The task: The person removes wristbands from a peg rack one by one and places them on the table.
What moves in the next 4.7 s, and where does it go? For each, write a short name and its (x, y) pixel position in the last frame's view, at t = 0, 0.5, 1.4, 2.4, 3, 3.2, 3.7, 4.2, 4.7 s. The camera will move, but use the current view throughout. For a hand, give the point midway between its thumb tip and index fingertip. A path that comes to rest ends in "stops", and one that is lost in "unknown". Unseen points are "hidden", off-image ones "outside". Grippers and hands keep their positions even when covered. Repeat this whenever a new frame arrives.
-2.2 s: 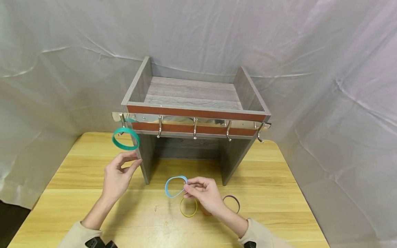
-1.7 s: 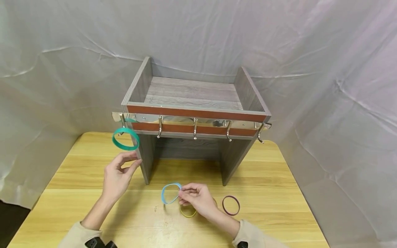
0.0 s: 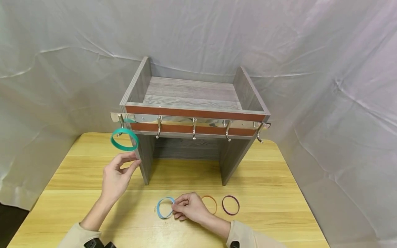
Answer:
right hand: (172, 207) (174, 207) (186, 199) (218, 180) (239, 169) (246, 164) (246, 160) (242, 160) (241, 160)

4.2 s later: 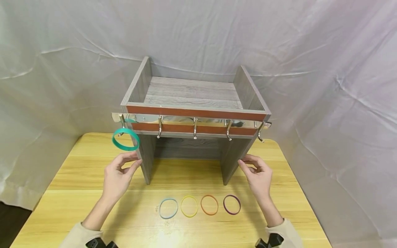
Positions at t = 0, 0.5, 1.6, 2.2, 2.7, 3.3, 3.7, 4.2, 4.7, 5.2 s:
teal green wristband: (126, 140) (126, 140) (125, 140) (125, 139) (123, 140) (116, 143) (117, 151) (124, 168) (132, 181) (141, 194)
left hand: (140, 158) (131, 157) (124, 144) (123, 145) (118, 143) (111, 145) (109, 155) (118, 173) (126, 185) (135, 196)

